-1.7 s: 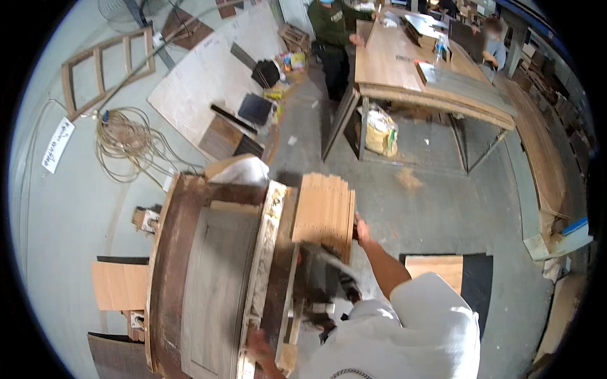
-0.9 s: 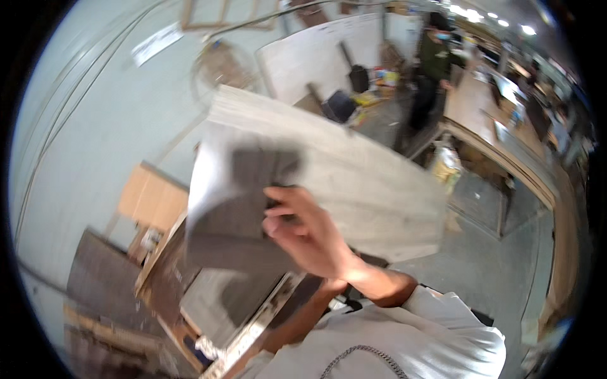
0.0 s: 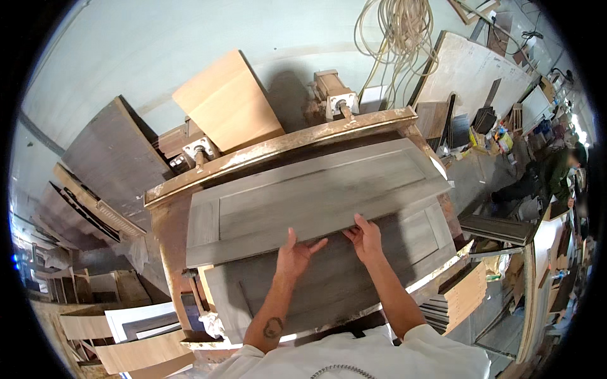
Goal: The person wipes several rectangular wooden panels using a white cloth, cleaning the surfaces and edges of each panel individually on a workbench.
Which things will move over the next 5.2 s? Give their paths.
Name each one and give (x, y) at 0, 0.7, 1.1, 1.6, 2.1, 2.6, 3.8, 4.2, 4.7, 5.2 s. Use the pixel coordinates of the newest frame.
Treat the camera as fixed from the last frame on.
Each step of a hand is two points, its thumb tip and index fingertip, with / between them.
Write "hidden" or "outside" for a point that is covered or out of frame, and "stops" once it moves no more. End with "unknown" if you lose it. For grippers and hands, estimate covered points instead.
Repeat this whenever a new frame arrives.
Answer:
grey wooden door panel: (318, 197) (298, 193) (303, 199) (303, 200) (302, 200) (304, 199) (323, 192) (321, 191) (311, 192) (306, 194)
left hand: (291, 228)/(304, 219) (222, 207)/(202, 208) (233, 206)/(211, 213) (235, 209)/(211, 216) (234, 204)/(210, 213) (234, 203)/(211, 212) (226, 207)/(203, 214) (227, 207)/(204, 213) (229, 208)/(206, 216) (233, 206)/(209, 213)
right hand: (359, 217)/(354, 214) (371, 155)/(379, 155) (397, 158)/(406, 151) (397, 156)/(409, 149) (395, 154)/(408, 147) (396, 152)/(408, 145) (390, 156)/(403, 150) (391, 155)/(404, 150) (392, 156)/(406, 151) (395, 153)/(407, 146)

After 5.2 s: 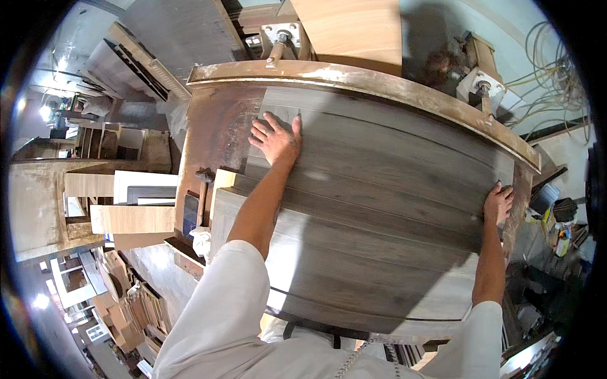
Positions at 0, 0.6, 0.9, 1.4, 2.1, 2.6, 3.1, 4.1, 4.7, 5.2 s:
grey wooden door panel: (391, 159) (393, 162) (393, 163) (404, 169) (405, 174) (408, 176) (394, 149) stops
white cloth: (200, 243) (200, 243) hidden hidden hidden hidden hidden (159, 327) (191, 362) (266, 299)
left hand: (297, 120)/(263, 115) (298, 118)/(265, 112) (291, 118)/(258, 113) (287, 120)/(255, 113) (286, 118)/(254, 112) (289, 120)/(257, 113) (216, 165)/(210, 159) (157, 290)/(156, 268) (191, 318)/(217, 309) (276, 280)/(297, 262)
right hand: (499, 184)/(512, 187) (499, 189)/(511, 193) (496, 181)/(511, 187) (495, 239)/(502, 225) (488, 241)/(498, 225) (499, 238)/(499, 226) (451, 306)/(456, 281) (226, 342)/(199, 328) (241, 367)/(232, 359) (285, 297)/(276, 276)

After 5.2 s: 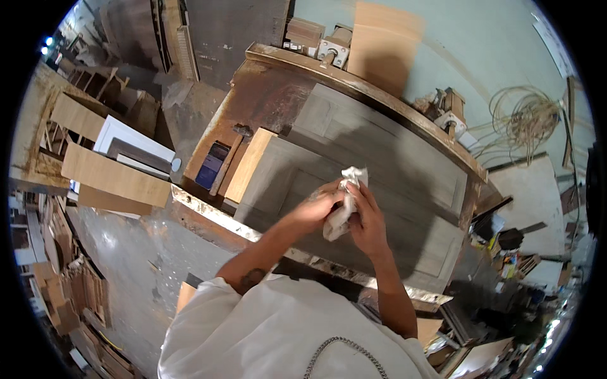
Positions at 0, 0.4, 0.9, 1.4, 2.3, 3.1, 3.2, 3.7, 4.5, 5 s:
grey wooden door panel: (384, 147) (384, 147) (384, 147) (384, 147) (384, 147) (384, 147) (384, 147) (383, 161) (419, 168) (424, 222)
white cloth: (345, 201) (327, 134) (308, 139) (303, 138) (480, 233) (438, 216) (441, 218) (449, 288) (406, 291) (400, 308)
left hand: (347, 192)/(353, 187) (297, 134)/(281, 120) (294, 140)/(283, 135) (290, 137)/(284, 135) (284, 138)/(273, 125) (287, 139)/(276, 126) (328, 142)/(316, 133) (401, 146)/(392, 125) (402, 162)/(397, 144) (390, 214)/(410, 207)
right hand: (348, 210)/(354, 183) (336, 135)/(333, 119) (315, 139)/(306, 132) (311, 137)/(303, 131) (482, 235)/(481, 231) (447, 213)/(447, 214) (448, 215)/(448, 215) (453, 286)/(453, 281) (417, 304)/(415, 288) (406, 315)/(407, 305)

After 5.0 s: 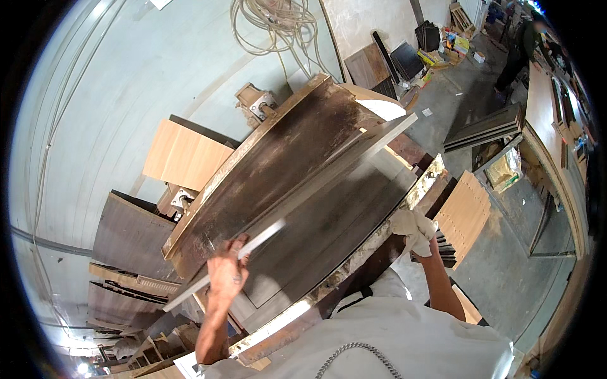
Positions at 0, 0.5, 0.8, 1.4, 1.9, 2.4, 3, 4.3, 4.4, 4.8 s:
grey wooden door panel: (303, 197) (310, 230) (318, 236) (311, 241) (308, 237) (284, 248) stops
white cloth: (414, 230) (414, 233) (432, 202) (436, 188) (433, 178) (259, 299) (256, 312) (261, 306) (252, 312) (279, 300)
left hand: (246, 256)/(245, 237) (299, 288)/(294, 262) (304, 298)/(275, 281) (272, 324)/(240, 327) (272, 325)/(243, 328) (250, 324)/(249, 324) (255, 325)/(252, 322) (260, 317)/(257, 316) (264, 316)/(261, 316) (255, 322)/(255, 318)
right hand: (427, 225)/(415, 221) (423, 210)/(409, 214) (421, 197)/(431, 188) (423, 180)/(430, 166) (423, 170)/(429, 159) (260, 304)/(254, 289) (266, 306)/(252, 309) (268, 303)/(258, 306) (260, 309)/(252, 312) (286, 297)/(277, 298)

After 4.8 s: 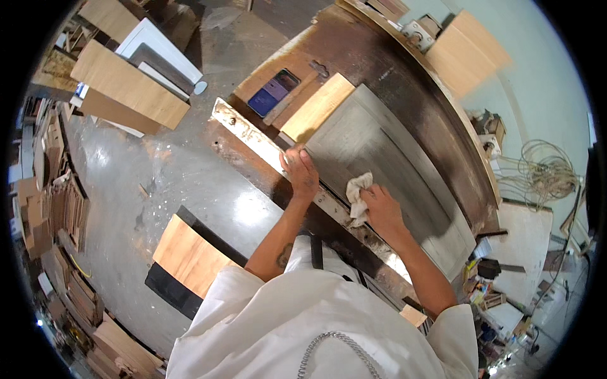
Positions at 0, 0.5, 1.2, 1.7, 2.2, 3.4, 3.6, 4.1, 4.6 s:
white cloth: (358, 196) (403, 249) (430, 294) (440, 275) (443, 274) (442, 284) (440, 278) (445, 273) (453, 278)
left hand: (304, 153)/(303, 148) (346, 184)/(332, 154) (427, 263)/(439, 252) (428, 258)/(436, 244) stops
right hand: (366, 207)/(363, 195) (411, 253)/(410, 247) (430, 290)/(436, 291) (432, 277)/(442, 274) (435, 277)/(444, 274) (434, 280)/(442, 283) (432, 280)/(440, 279) (437, 276)/(444, 275) (449, 276)/(450, 279)

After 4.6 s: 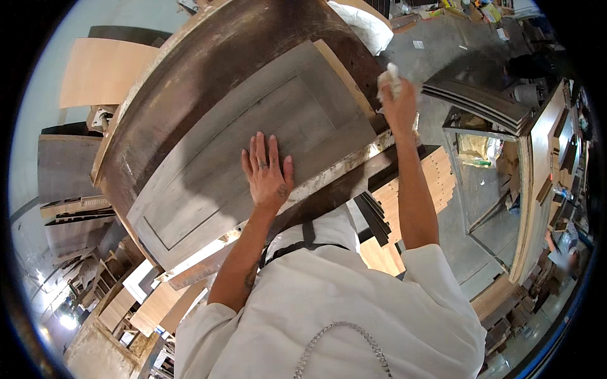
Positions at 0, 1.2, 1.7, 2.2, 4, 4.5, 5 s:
grey wooden door panel: (249, 153) (246, 172) (254, 190) (258, 197) (236, 204) (214, 207) (209, 206)
white cloth: (390, 81) hidden (374, 92) (413, 85) (179, 145) (176, 143) (172, 148)
left hand: (287, 160)/(275, 139) (141, 224)/(135, 236) (154, 246)/(148, 253) (152, 239)/(143, 245) (153, 238)/(143, 243) stops
right hand: (383, 89)/(394, 83) (340, 76)/(379, 73) (362, 118)/(390, 114) (416, 89)/(429, 81) (188, 142)/(177, 141) (183, 139)/(175, 145) (173, 145)/(170, 146)

